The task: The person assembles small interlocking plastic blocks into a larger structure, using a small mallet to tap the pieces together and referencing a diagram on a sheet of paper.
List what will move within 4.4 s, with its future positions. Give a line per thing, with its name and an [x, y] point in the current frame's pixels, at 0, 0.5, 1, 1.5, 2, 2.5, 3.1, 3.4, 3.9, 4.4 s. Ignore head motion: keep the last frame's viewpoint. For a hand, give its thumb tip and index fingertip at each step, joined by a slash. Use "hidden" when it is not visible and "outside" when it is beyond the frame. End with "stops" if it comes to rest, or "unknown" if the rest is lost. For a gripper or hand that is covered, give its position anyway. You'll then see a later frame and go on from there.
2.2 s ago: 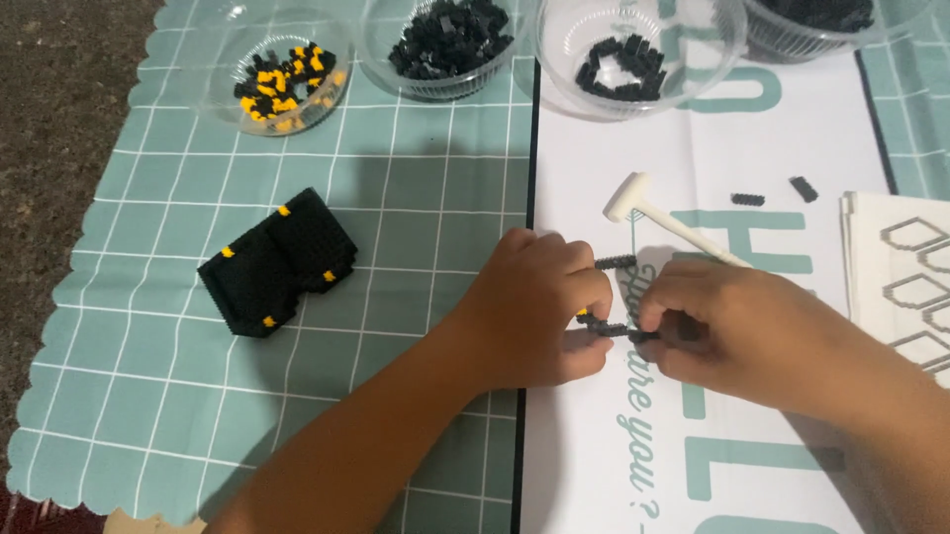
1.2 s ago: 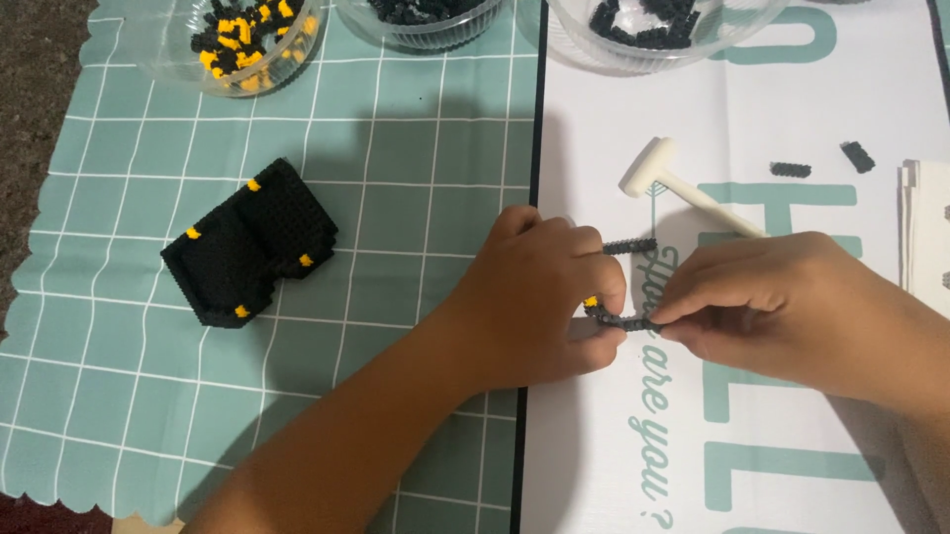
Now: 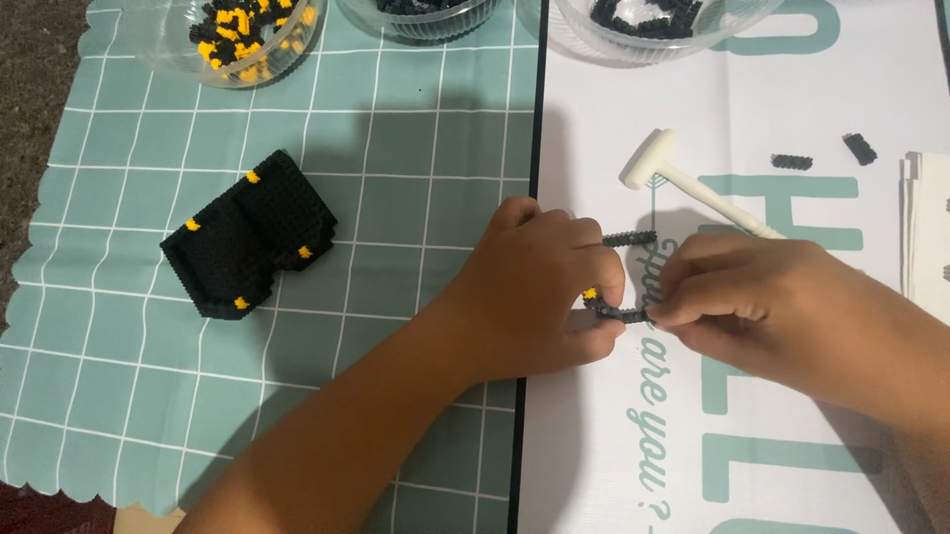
small white mallet: [689, 184] [689, 184] [689, 184] [689, 184] [689, 184] [707, 186] [732, 199] [743, 207] [680, 252] [688, 252]
U-shaped black and yellow block assembly: [609, 277] [616, 274] [638, 270] [643, 275] [641, 265] [638, 261] [637, 255] stops
left hand: [612, 331]/[603, 306] [604, 322]/[602, 303] [585, 303]/[612, 282] [632, 351]/[604, 249] [619, 329]/[598, 248] [617, 319]/[606, 236] [613, 318]/[586, 239] [608, 306]/[584, 231] stops
right hand: [668, 331]/[666, 342] [673, 333]/[657, 318] [639, 331]/[653, 337] [716, 262]/[699, 269] [730, 221]/[781, 163] [795, 238]/[814, 226] [818, 242]/[821, 246] [831, 212]/[821, 214] [760, 228]/[745, 235] [767, 235]/[750, 217]

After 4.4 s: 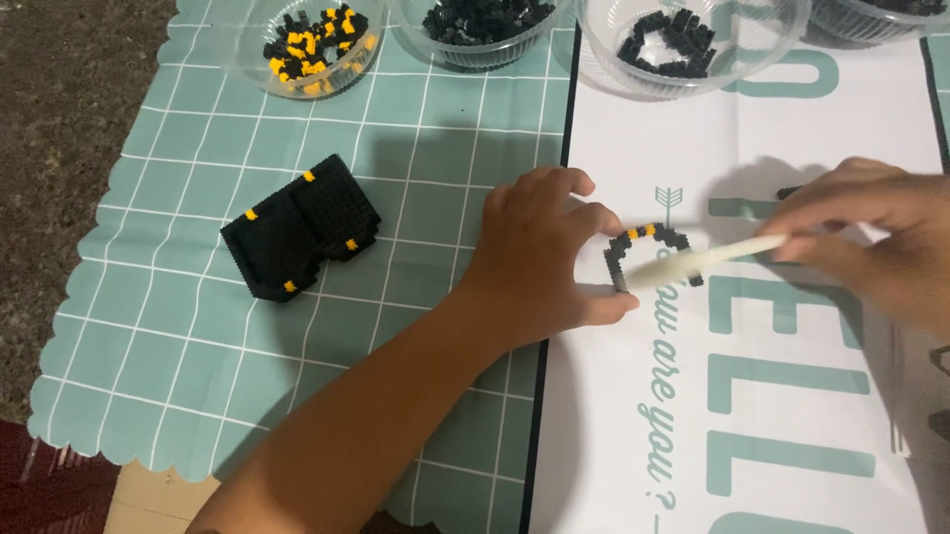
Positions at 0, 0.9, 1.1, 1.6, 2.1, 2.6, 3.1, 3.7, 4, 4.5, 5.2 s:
small white mallet: [701, 260] [724, 259] [725, 263] [699, 259] [717, 280] [702, 280] [744, 176] [715, 196] [712, 198] [711, 196] [718, 205]
U-shaped black and yellow block assembly: [652, 257] [651, 258] [655, 262] [657, 263] [654, 263] [657, 263] [657, 268] [623, 271] [626, 285] [648, 289] [621, 321]
left hand: [623, 311]/[610, 236] [626, 313]/[608, 236] [620, 318]/[612, 238] [614, 318]/[614, 241] [618, 336]/[615, 239] [616, 342]/[615, 239] [619, 344]/[610, 245] [607, 309]/[609, 295] [613, 323]/[647, 269] [624, 326]/[669, 265] [623, 376]/[649, 273]
right hand: [771, 250]/[757, 233] [780, 249]/[775, 225] [783, 248]/[772, 233] [770, 253]/[763, 244] [791, 261]/[779, 244] [773, 261]/[763, 253] [831, 197]/[827, 192] [781, 231]/[787, 233] [772, 236]/[782, 237] [772, 242]/[783, 235] [891, 169]/[896, 179]

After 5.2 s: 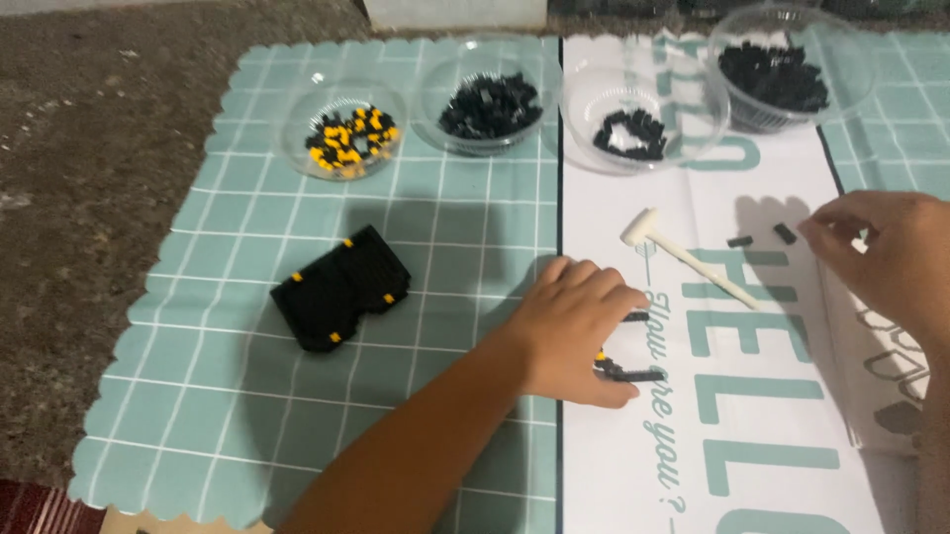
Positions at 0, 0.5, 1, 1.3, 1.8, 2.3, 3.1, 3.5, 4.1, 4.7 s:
U-shaped black and yellow block assembly: [623, 350] [622, 351] [626, 353] [631, 352] [615, 367] [610, 365] [612, 365] stops
small black block: [739, 242] [739, 242] [719, 271] [703, 294] [664, 334] [665, 326] [671, 322] [669, 322] [662, 327] [653, 333]
left hand: [630, 396]/[640, 310] [627, 395]/[639, 318] [633, 400]/[642, 320] [652, 371]/[646, 312] [635, 336]/[632, 331] [639, 335]/[624, 328] [628, 325]/[620, 318] [632, 272]/[620, 317] [609, 308]/[620, 327] [624, 340]/[623, 335]
right hand: [809, 222]/[815, 229] [743, 125]/[730, 131] [753, 243]/[752, 240] [720, 308]/[696, 293] [673, 343]/[674, 342] [675, 328]/[676, 330] [687, 335]/[674, 321] [685, 337]/[672, 320] [671, 343]/[656, 324] [667, 344]/[654, 332]

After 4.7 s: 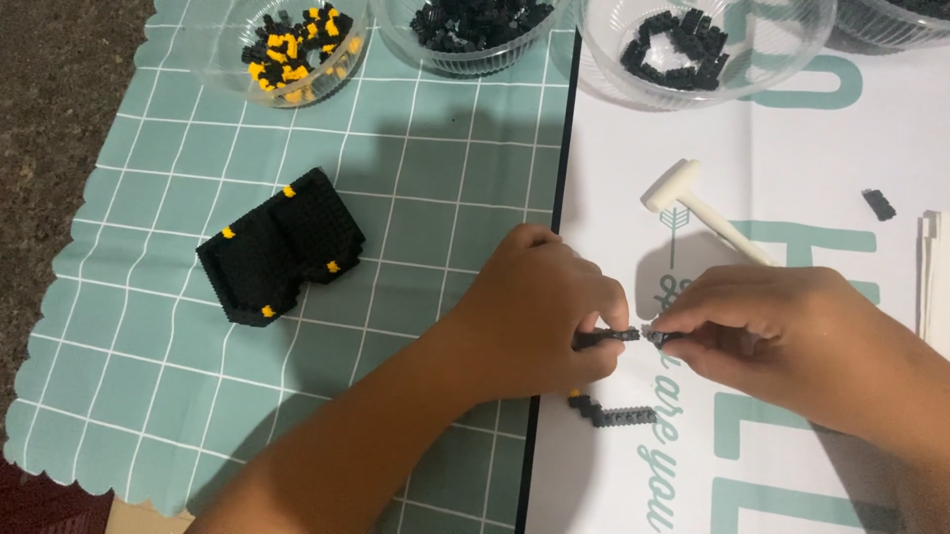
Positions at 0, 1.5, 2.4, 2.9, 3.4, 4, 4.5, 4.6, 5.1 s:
U-shaped black and yellow block assembly: [603, 380] [602, 380] [603, 380] [603, 379] [603, 379] [603, 380] [582, 365] [578, 363] hidden
small black block: [659, 337] [639, 336] [639, 335] [637, 335] [635, 334] [639, 336] [642, 352] stops
left hand: [616, 347]/[617, 337] [609, 343]/[609, 347] [609, 344]/[612, 345] [611, 345]/[614, 342] [613, 346]/[613, 341] [615, 348]/[617, 340] [611, 323]/[612, 345] [609, 309]/[612, 340] [662, 416]/[618, 349]
right hand: [675, 354]/[660, 336] [669, 350]/[652, 338] [667, 350]/[653, 341] [664, 348]/[650, 339] [665, 349]/[650, 338] [666, 343]/[653, 347] [662, 371]/[650, 374] [655, 373]/[652, 382] [659, 374]/[655, 391]

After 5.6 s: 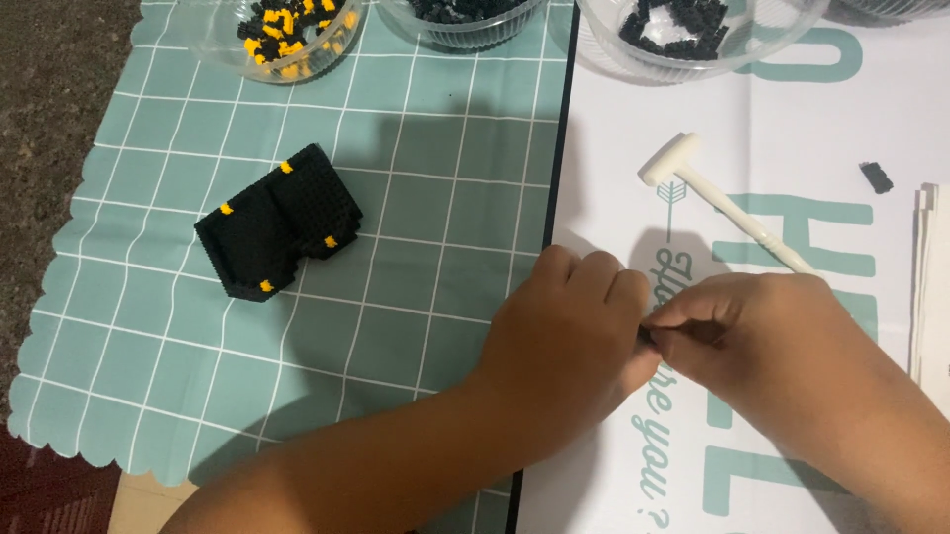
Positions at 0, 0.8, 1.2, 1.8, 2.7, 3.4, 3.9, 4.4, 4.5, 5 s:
U-shaped black and yellow block assembly: hidden hidden [604, 320] [581, 305] stops
small black block: [646, 335] [635, 331] [657, 338] [697, 293] [685, 271] [674, 285] [678, 279] [675, 279] [671, 284] [662, 298]
left hand: [649, 344]/[619, 316] [649, 363]/[614, 318] [627, 356]/[601, 316] [686, 313]/[687, 270] [671, 298]/[661, 243] [682, 312]/[650, 264] [680, 314]/[643, 248] [678, 313]/[644, 244] [680, 319]/[649, 257] [685, 319]/[633, 281]
right hand: [660, 340]/[641, 355] [642, 337]/[643, 360] [668, 351]/[675, 348] [711, 305]/[693, 300] [695, 277]/[686, 292] [693, 279]/[647, 296] [694, 276]/[654, 299] [690, 277]/[649, 309] [686, 276]/[647, 300] [738, 244]/[691, 255]

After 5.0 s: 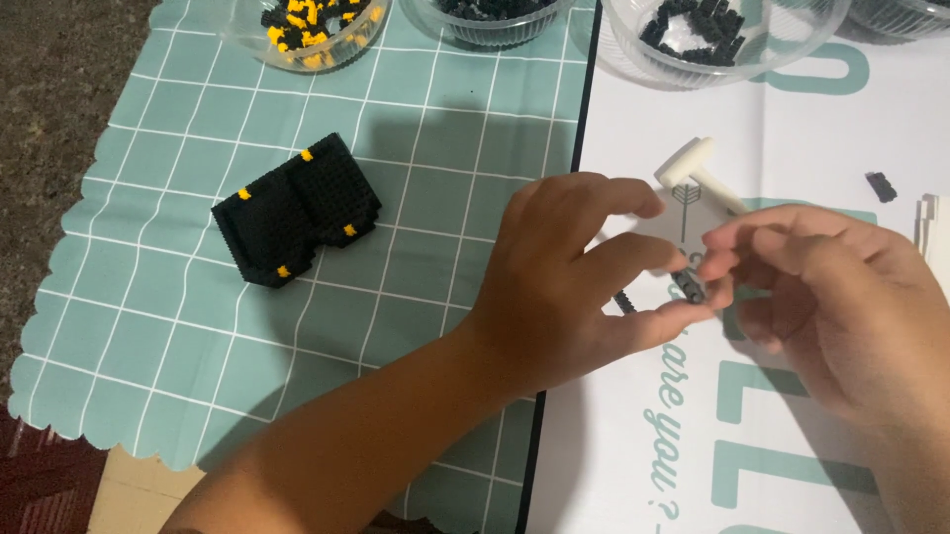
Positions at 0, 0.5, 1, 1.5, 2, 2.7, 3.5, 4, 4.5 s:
U-shaped black and yellow block assembly: [606, 297] [605, 301] [604, 304] [603, 308] [591, 335] stops
small black block: [687, 285] [690, 306] [690, 306] [664, 315] [648, 311] stops
left hand: [707, 307]/[662, 267] [731, 324]/[658, 286] [723, 306]/[660, 286] [629, 325]/[611, 296] [606, 305]/[622, 305] stops
right hand: [756, 239]/[709, 249] [764, 238]/[709, 266] [729, 270]/[704, 284] [668, 330]/[676, 319] [668, 325]/[667, 313] stops

